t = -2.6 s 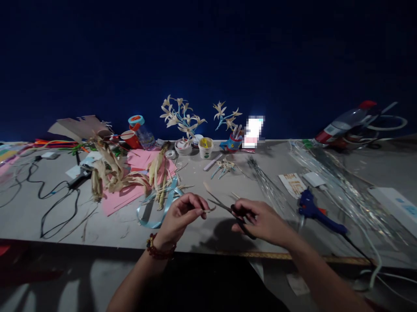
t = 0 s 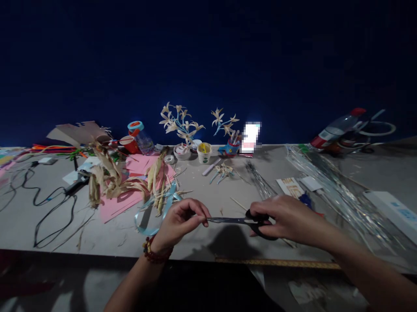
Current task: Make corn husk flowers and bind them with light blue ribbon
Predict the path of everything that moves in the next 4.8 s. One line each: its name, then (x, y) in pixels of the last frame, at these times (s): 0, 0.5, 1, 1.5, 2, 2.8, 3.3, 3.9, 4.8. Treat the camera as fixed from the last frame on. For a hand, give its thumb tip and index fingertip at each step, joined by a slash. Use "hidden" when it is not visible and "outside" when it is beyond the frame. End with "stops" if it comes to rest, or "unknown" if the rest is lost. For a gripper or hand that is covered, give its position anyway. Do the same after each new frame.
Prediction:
black-handled scissors: (241, 221) (243, 206) (227, 192) (220, 202) (215, 230) (215, 231) (215, 229) (217, 227) (225, 206)
small corn husk petal piece: (209, 219) (202, 210) (210, 213) (200, 209) (203, 207) (205, 209) (206, 209) (205, 209) (206, 218)
left hand: (204, 217)/(201, 218) (200, 209)/(197, 212) (202, 216)/(204, 217) (201, 215)/(198, 216) (203, 213)/(200, 216) (205, 213)/(202, 216) (205, 213)/(203, 215) (206, 212)/(203, 214) (208, 217)/(204, 217)
right hand: (252, 230)/(257, 224) (232, 223)/(235, 213) (210, 206)/(218, 200) (208, 218)/(215, 213) (206, 241)/(219, 246) (206, 240)/(221, 245) (206, 240)/(221, 244) (210, 235)/(224, 242) (209, 224)/(214, 214)

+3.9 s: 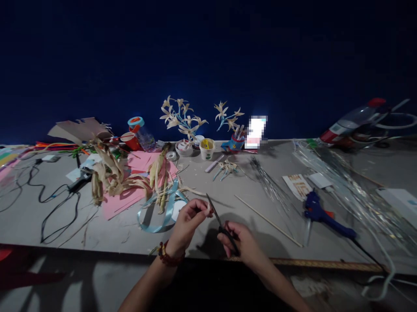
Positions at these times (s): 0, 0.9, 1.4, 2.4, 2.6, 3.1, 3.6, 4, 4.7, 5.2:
black-handled scissors: (221, 225) (230, 205) (229, 204) (225, 232) (224, 232) (225, 233) (227, 232) (238, 207) (236, 202) (232, 205)
small corn husk petal piece: (209, 207) (210, 217) (212, 216) (209, 211) (207, 211) (207, 211) (208, 213) (214, 218) (219, 223) (214, 219)
left hand: (210, 211)/(206, 213) (212, 216)/(208, 216) (210, 216)/(209, 211) (209, 211)/(205, 211) (209, 211)/(204, 212) (210, 211)/(204, 212) (208, 211)/(203, 211) (215, 217)/(211, 218) (218, 227)/(216, 227) (214, 219)/(211, 220)
right hand: (214, 234)/(229, 241) (213, 223)/(218, 212) (212, 219)/(219, 210) (221, 249)/(228, 244) (219, 249)/(228, 243) (218, 250)/(231, 244) (218, 244)/(234, 242) (216, 220)/(223, 212) (219, 221)/(223, 211) (218, 221)/(223, 215)

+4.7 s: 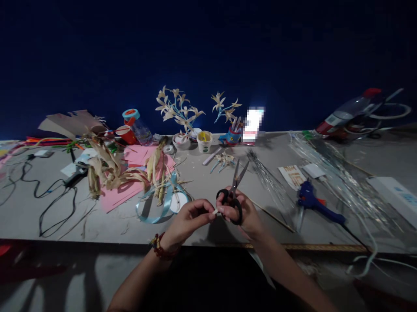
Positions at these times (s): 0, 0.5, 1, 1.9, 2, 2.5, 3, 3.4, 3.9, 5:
black-handled scissors: (233, 191) (229, 194) (220, 217) (220, 216) (220, 216) (221, 215) (226, 207) stops
small corn husk petal piece: (216, 211) (211, 208) (209, 203) (208, 202) (208, 202) (209, 203) (210, 204) (211, 206) (216, 216) (216, 210)
left hand: (215, 215)/(213, 215) (211, 208)/(208, 209) (208, 206)/(206, 206) (208, 205)/(207, 206) (208, 205)/(207, 207) (210, 204)/(208, 207) (209, 202)/(205, 206) (211, 203)/(207, 207) (218, 212)/(218, 214) (211, 210)/(213, 214)
right hand: (216, 209)/(220, 200) (215, 209)/(220, 205) (214, 227)/(229, 229) (215, 224)/(229, 229) (215, 224)/(230, 230) (215, 222)/(232, 229) (220, 216)/(227, 220) (237, 217)/(236, 209) (219, 210)/(215, 210) (219, 208)/(221, 213)

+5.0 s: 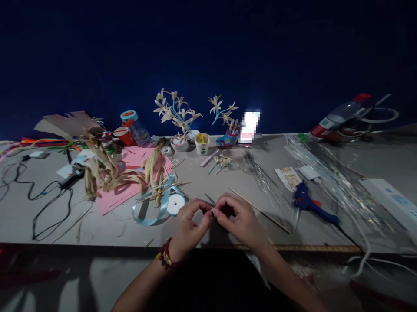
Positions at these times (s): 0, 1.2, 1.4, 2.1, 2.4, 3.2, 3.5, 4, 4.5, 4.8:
left hand: (208, 211)/(210, 215) (200, 205)/(204, 208) (211, 211)/(212, 215) (205, 206)/(207, 211) (214, 209)/(216, 214) (213, 212)/(215, 217) (210, 212)/(212, 218) stops
right hand: (216, 209)/(218, 214) (223, 208)/(225, 215) (219, 209)/(221, 216) (225, 209)/(224, 215) (223, 208)/(223, 214) (222, 210)/(221, 213) (233, 203)/(229, 203) (232, 204)/(230, 206) (234, 201)/(231, 203) (221, 209)/(220, 215)

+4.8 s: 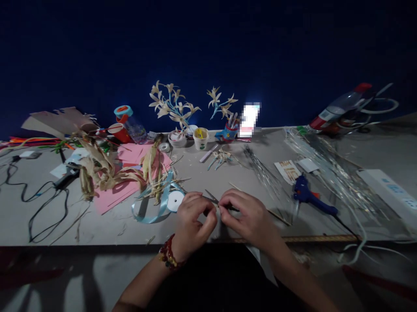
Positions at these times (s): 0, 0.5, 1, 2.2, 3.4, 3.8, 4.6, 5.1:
right hand: (223, 205)/(221, 212) (224, 206)/(222, 211) (229, 204)/(227, 209) (238, 196)/(238, 201) (229, 211)/(216, 200) (221, 214)/(218, 216) (224, 211)/(218, 212) (221, 211)/(216, 213)

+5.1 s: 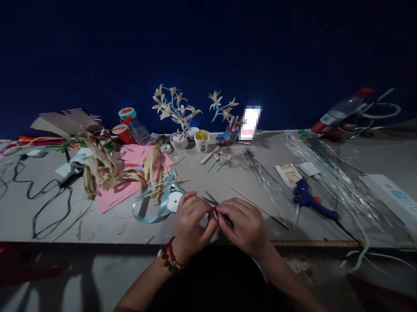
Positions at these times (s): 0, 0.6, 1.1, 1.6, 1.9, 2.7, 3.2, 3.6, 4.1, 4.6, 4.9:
small corn husk petal piece: (216, 212) (218, 207) (219, 206) (219, 206) (221, 206) (219, 206) (214, 206) (213, 210) (210, 209) (210, 207) (208, 172)
left hand: (210, 212)/(213, 216) (210, 206)/(214, 210) (214, 203)/(216, 208) (215, 203)/(218, 210) (207, 204)/(211, 208) (211, 209)/(213, 214) (205, 206)/(213, 205) (201, 203)/(208, 197) (207, 204)/(205, 209) (204, 203)/(203, 208) (211, 204)/(211, 210)
right hand: (221, 212)/(215, 214) (225, 206)/(221, 210) (225, 204)/(222, 206) (224, 204)/(221, 206) (230, 204)/(226, 204) (230, 206)/(227, 202) (224, 207)/(219, 209) (217, 212)/(217, 214) (216, 208)/(213, 209) (216, 204)/(217, 209) (210, 171)/(210, 173)

